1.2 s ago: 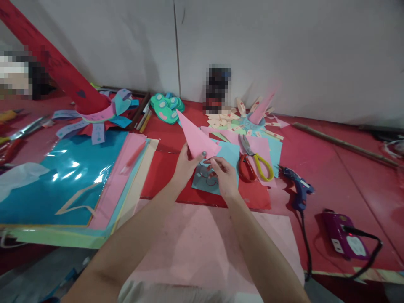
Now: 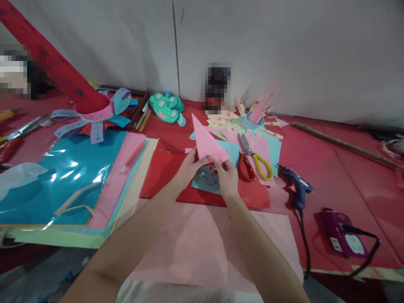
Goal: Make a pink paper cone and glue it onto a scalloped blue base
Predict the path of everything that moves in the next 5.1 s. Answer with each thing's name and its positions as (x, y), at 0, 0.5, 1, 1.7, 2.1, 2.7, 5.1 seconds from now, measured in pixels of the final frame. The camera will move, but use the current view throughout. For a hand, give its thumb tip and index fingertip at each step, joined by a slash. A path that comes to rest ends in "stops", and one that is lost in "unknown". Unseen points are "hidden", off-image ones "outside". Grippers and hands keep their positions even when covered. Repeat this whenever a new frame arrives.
left hand: (211, 156)/(207, 146) (213, 157)/(208, 149) (213, 161)/(208, 149) (211, 159)/(203, 144) (207, 153)/(202, 142) (211, 156)/(204, 142) (211, 159)/(207, 160)
right hand: (214, 157)/(211, 158) (214, 156)/(210, 159) (214, 158)/(212, 160) (219, 156)/(220, 167) (223, 154)/(214, 159) (225, 154)/(221, 163) (216, 156)/(212, 164)

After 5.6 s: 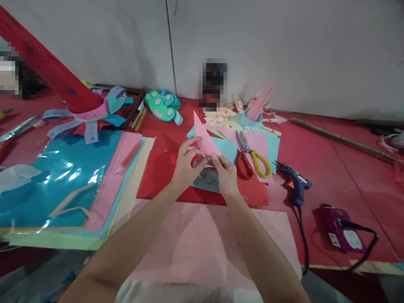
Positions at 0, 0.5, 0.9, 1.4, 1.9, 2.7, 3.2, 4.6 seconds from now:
left hand: (209, 157)/(204, 159) (209, 157)/(205, 147) (209, 159)/(204, 143) (209, 158)/(207, 143) (204, 154)/(203, 154) stops
right hand: (212, 155)/(208, 160) (212, 156)/(210, 165) (211, 156)/(212, 163) (211, 156)/(211, 163) (221, 153)/(209, 158) (215, 153)/(207, 160) (213, 154)/(210, 161) (218, 154)/(211, 159)

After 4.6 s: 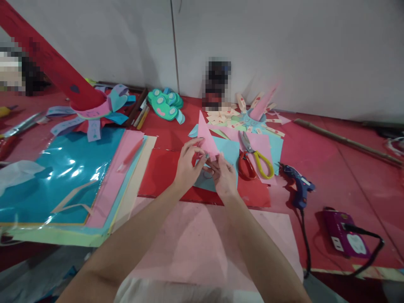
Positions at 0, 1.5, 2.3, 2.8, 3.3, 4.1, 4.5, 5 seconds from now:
pink paper cone with tabbed base: (206, 138) (207, 146) (197, 140) (206, 150) (201, 144) (183, 138) (184, 139) (194, 149)
left hand: (207, 154)/(204, 156) (206, 160)/(206, 162) (202, 146)/(197, 138) (212, 164)/(209, 147) (209, 154)/(197, 133) (190, 143)/(175, 129) (189, 144)/(180, 132) (197, 156)/(194, 138)
right hand: (220, 154)/(213, 159) (213, 154)/(212, 163) (213, 157)/(209, 165) (219, 156)/(221, 151) (218, 160)/(215, 153) (198, 176)/(198, 159) (208, 163)/(203, 159) (208, 166)/(203, 157)

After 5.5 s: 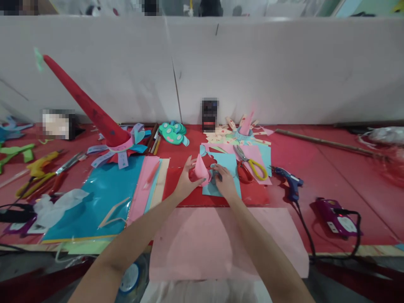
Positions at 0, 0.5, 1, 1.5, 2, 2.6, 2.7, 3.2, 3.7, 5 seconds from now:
pink paper cone with tabbed base: (201, 169) (203, 171) (203, 175) stops
left hand: (204, 178)/(192, 155) (205, 182)/(198, 160) (202, 185)/(199, 169) (202, 186)/(199, 168) (203, 187)/(199, 168) (202, 187)/(198, 169) (202, 186)/(198, 169) (202, 186)/(198, 169) (203, 187)/(198, 169) (199, 185)/(198, 170)
right hand: (217, 175)/(210, 168) (213, 176)/(206, 170) (215, 179)/(207, 171) (212, 181)/(208, 171) (208, 185)/(208, 171) stops

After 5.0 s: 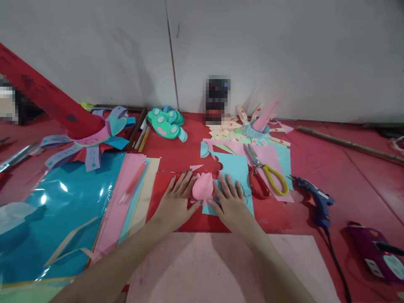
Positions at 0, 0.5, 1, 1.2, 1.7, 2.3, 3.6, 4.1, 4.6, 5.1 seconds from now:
pink paper cone with tabbed base: (203, 188) (203, 187) (203, 188) (203, 187) (202, 188) (200, 188) (209, 202) (206, 222) stops
left hand: (198, 198)/(197, 177) (198, 199)/(197, 177) (192, 199)/(197, 176) (191, 199)/(197, 176) (201, 201)/(198, 174) (200, 198)/(195, 171) (187, 189)/(191, 165) (200, 191)/(192, 202) (200, 192)/(195, 200) (201, 193)/(193, 204)
right hand: (209, 199)/(209, 179) (209, 199)/(209, 179) (209, 199)/(210, 179) (209, 199)/(209, 179) (210, 199)/(209, 179) (208, 198)/(206, 179) (218, 184)/(216, 191) (211, 192)/(211, 199) stops

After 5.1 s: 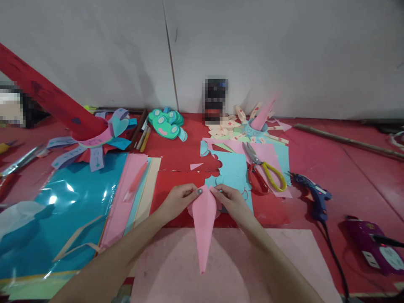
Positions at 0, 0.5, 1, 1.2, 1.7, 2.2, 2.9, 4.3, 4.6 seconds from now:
pink paper cone with tabbed base: (205, 217) (206, 223) (207, 219) (205, 211) (203, 198) (207, 192) (212, 187) (213, 185) (207, 187)
left hand: (201, 190)/(194, 200) (202, 191)/(192, 202) (200, 189)/(194, 200) (198, 186)/(192, 195) (197, 181)/(189, 192) (195, 182)/(189, 192) (200, 187)/(198, 176) (201, 187)/(200, 170) (191, 183)/(192, 173)
right hand: (211, 187)/(212, 197) (210, 190)/(212, 200) (213, 186)/(213, 197) (213, 186)/(215, 197) (216, 184)/(215, 193) (218, 183)/(219, 194) (221, 182)/(222, 190) (222, 180)/(220, 189) (223, 181)/(220, 186)

